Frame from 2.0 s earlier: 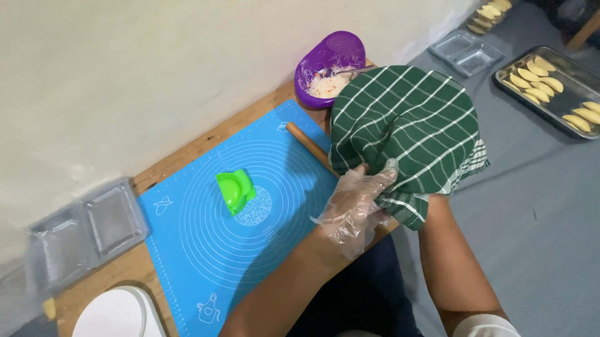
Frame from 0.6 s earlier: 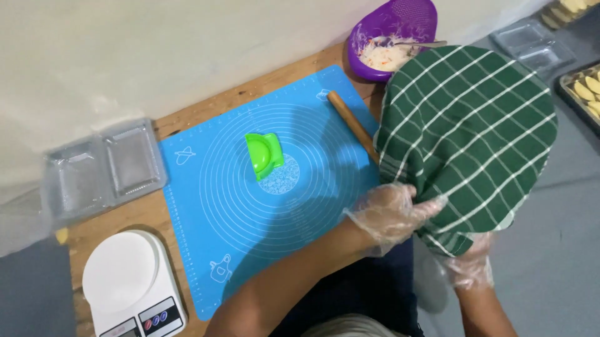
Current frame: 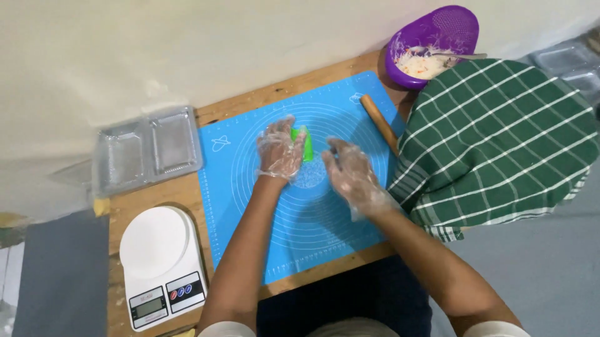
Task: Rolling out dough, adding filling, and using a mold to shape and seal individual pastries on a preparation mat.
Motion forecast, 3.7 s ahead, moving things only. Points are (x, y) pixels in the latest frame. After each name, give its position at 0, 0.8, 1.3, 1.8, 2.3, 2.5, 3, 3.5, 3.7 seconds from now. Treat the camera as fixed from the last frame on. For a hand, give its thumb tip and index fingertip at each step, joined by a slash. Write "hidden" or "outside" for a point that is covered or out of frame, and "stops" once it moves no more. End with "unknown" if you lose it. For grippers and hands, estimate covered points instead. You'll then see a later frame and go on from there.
green plastic pastry mold: (301, 144) (295, 150) (287, 144) (281, 131) (274, 130) (276, 130) (269, 126) (267, 121) (266, 121)
left hand: (306, 134)/(294, 120) (300, 135)/(276, 122) (285, 133)/(272, 129) (300, 138)/(262, 116) (287, 136)/(259, 116) (278, 136)/(258, 117) (230, 134)/(226, 126) (287, 137)/(264, 124) (290, 138)/(270, 127)
right hand: (326, 156)/(328, 145) (297, 108)/(297, 130) (297, 115)/(301, 138) (302, 125)/(296, 129) (281, 138)/(278, 132) (284, 136)/(281, 131) (291, 128)/(288, 124) (284, 129)/(285, 120) (284, 130)/(285, 120)

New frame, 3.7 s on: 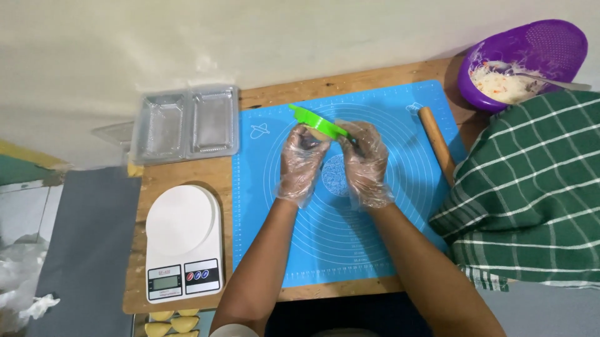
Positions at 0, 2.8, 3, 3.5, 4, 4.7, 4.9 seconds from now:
green plastic pastry mold: (318, 122) hidden hidden hidden (327, 127) (313, 143) (275, 205)
half-moon pastry: (319, 135) (209, 314) (208, 312) (208, 307) stops
left hand: (337, 142)/(318, 126) (200, 311)/(199, 318) (201, 310)/(199, 316) (199, 305)/(195, 314) (183, 322)/(199, 323) (163, 317)/(165, 308) (279, 248)/(253, 220)

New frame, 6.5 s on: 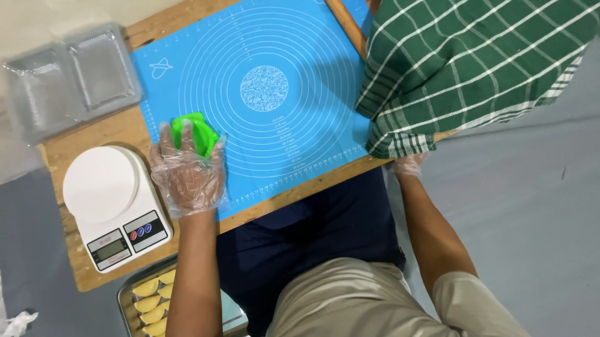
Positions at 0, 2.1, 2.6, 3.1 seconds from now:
green plastic pastry mold: (195, 134) (77, 211) (60, 193) (50, 193)
white paper tissue: hidden (214, 166) (204, 187) (198, 192)
left hand: (221, 144)/(186, 124) (101, 226)/(54, 198) (83, 209)/(34, 180) (78, 206)/(26, 181)
right hand: (387, 137)/(402, 128) (209, 132)/(216, 135) (232, 135)/(185, 143) (203, 168)/(190, 166)

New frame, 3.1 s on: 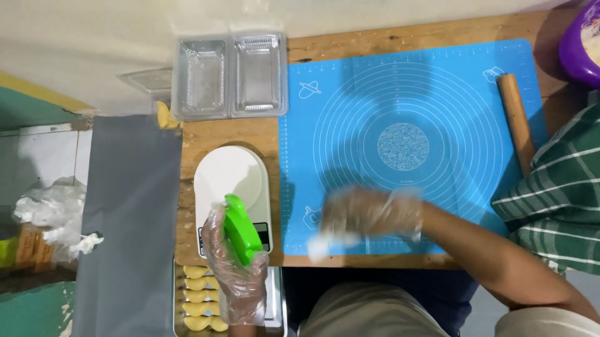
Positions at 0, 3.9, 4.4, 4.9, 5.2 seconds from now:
green plastic pastry mold: (241, 229) (314, 206) (317, 198) (334, 153) (334, 153)
white paper tissue: (326, 244) (462, 30) outside (339, 131) (363, 130)
left hand: (265, 255)/(221, 207) (296, 209)/(292, 191) (288, 190)/(301, 177) (323, 141)/(326, 131) (311, 140)/(319, 133)
right hand: (336, 222)/(327, 216) (451, 48)/(465, 45) outside (343, 139)/(340, 142) (367, 135)/(369, 124)

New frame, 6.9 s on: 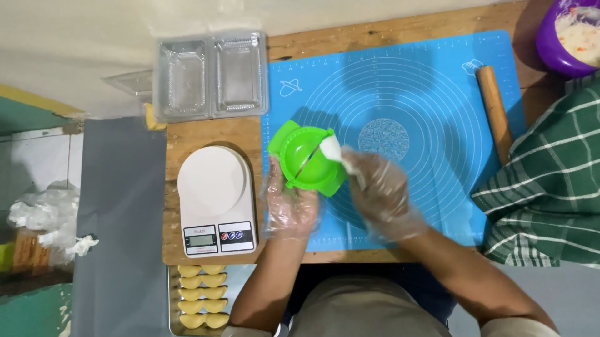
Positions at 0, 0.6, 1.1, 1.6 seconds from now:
green plastic pastry mold: (308, 158) (317, 186) (312, 172) (306, 154)
white paper tissue: (337, 153) (315, 157) (344, 198) (376, 188)
left hand: (271, 153)/(283, 140) (288, 174)/(303, 160) (282, 161)/(302, 153) (297, 146)/(285, 137)
right hand: (355, 162)/(350, 162) (332, 163)/(321, 158) (343, 207)/(336, 205) (389, 188)/(387, 180)

